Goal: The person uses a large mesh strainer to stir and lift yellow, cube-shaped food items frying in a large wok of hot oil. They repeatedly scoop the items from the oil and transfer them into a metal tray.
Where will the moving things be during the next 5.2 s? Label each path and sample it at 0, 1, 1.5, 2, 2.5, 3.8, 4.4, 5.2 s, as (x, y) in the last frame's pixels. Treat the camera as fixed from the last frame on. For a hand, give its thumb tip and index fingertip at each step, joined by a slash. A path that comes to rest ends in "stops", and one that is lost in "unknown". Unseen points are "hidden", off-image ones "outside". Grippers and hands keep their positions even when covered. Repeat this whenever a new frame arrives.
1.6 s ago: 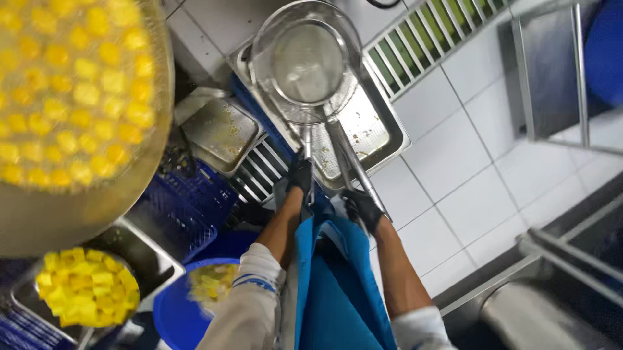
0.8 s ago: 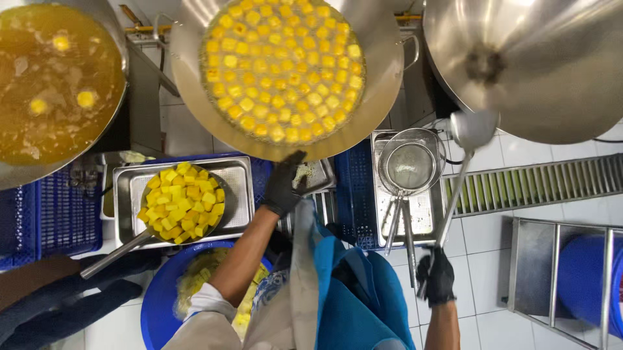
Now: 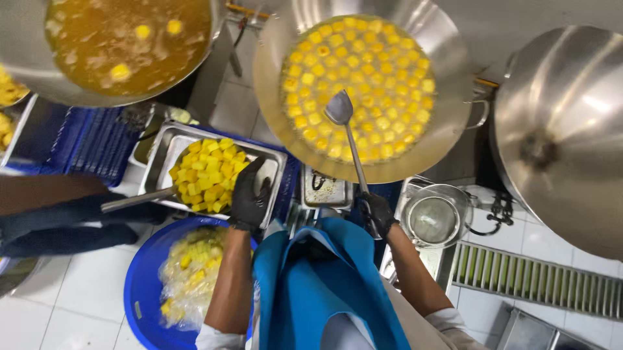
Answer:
long-handled metal spatula: (351, 146) (411, 158) (395, 153) (422, 148) (414, 151) (356, 146) (319, 127) (316, 149)
left hand: (267, 180)/(262, 160) (319, 171)/(325, 153) (307, 182)/(315, 165) (307, 180)/(314, 162) (308, 181)/(312, 166) (280, 186)/(279, 169) (260, 196)/(258, 181) (268, 192)/(269, 177)
right hand: (366, 194)/(360, 199) (411, 202)/(413, 206) (397, 198)/(394, 203) (416, 201)/(414, 204) (409, 193)/(408, 197) (370, 201)/(368, 207) (331, 165)/(331, 170) (334, 193)/(335, 192)

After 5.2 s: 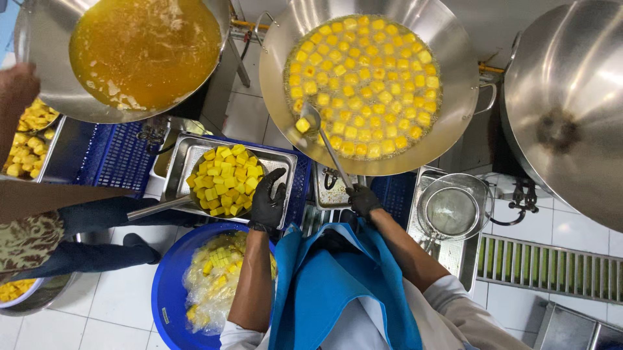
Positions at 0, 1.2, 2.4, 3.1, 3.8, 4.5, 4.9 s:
long-handled metal spatula: (327, 146) (441, 131) (442, 59) (423, 110) (387, 122) (469, 87) (419, 69)
left hand: (281, 186)/(282, 172) (320, 161)/(326, 147) (348, 149)/(349, 135) (335, 158)/(335, 144) (327, 164)/(331, 149) (350, 154)/(358, 138) (324, 167)/(324, 156)
right hand: (345, 189)/(346, 188) (430, 164)/(428, 167) (447, 103)/(447, 108) (422, 132)/(416, 138) (396, 167)/(399, 161) (458, 113)/(454, 118) (419, 87)/(412, 90)

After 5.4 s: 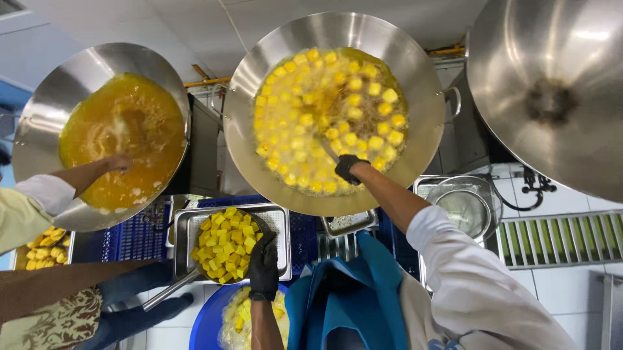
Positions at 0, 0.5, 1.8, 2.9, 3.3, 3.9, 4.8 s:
long-handled metal spatula: (327, 148) (341, 198) (406, 172) (318, 181) (330, 173) (314, 197) (323, 191)
left hand: (273, 248)/(271, 236) (289, 244)/(291, 231) (289, 256)/(288, 244) (262, 285)/(260, 273) (260, 279)/(258, 268) (267, 264)/(267, 253) (268, 257)/(268, 245)
right hand: (340, 172)/(343, 174) (380, 236)/(371, 217) (425, 230)/(425, 217) (350, 214)/(352, 206) (356, 208)/(356, 206) (354, 227)/(348, 222) (354, 236)/(353, 224)

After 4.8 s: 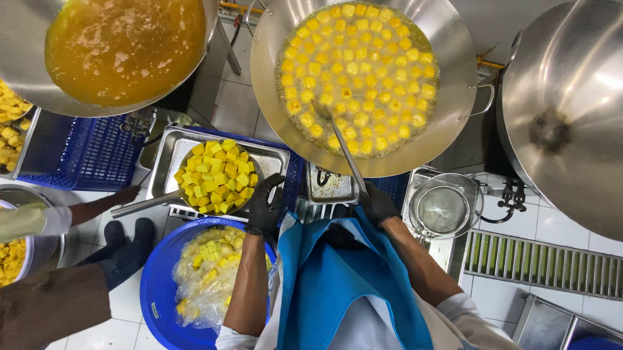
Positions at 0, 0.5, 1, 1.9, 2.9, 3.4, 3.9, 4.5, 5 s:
long-handled metal spatula: (342, 144) (333, 144) (335, 152) (345, 166) (348, 165) (414, 188) (356, 135) (341, 48) (410, 110)
left hand: (279, 189)/(282, 178) (283, 192)/(288, 176) (284, 190)/(288, 177) (290, 188)/(294, 176) (291, 186)/(294, 174) (294, 186)/(297, 173) (287, 188)/(289, 172) (276, 185)/(277, 171) (306, 166)/(312, 155)
right hand: (360, 193)/(361, 183) (356, 193)/(357, 180) (356, 206)/(358, 196) (375, 218)/(377, 201) (377, 213)/(380, 196) (448, 225)/(448, 210) (374, 173)/(379, 155) (349, 69)/(350, 76) (447, 159)/(445, 168)

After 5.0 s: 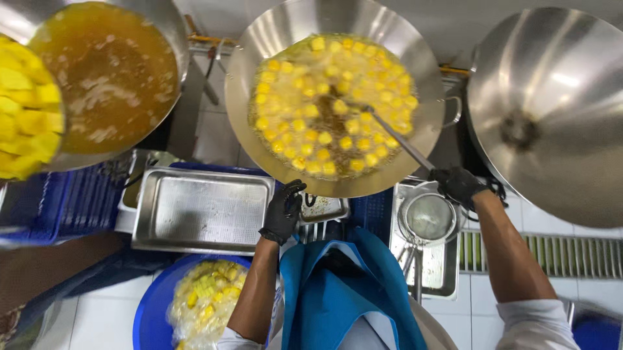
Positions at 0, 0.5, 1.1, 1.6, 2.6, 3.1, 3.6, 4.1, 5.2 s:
long-handled metal spatula: (389, 131) (419, 197) (338, 115) (345, 92) (409, 279) (378, 288) (372, 313) (372, 313) hidden
left hand: (298, 199)/(302, 187) (316, 191)/(320, 177) (281, 210)/(281, 193) (279, 201)/(279, 184) (290, 300)/(296, 286) (278, 343)/(279, 320) outside outside outside
right hand: (432, 172)/(431, 181) (455, 225)/(461, 228) (359, 149)/(356, 147) (361, 149)/(361, 143) (396, 317)/(396, 328) (361, 314)/(366, 312) (305, 326)/(307, 306) outside outside

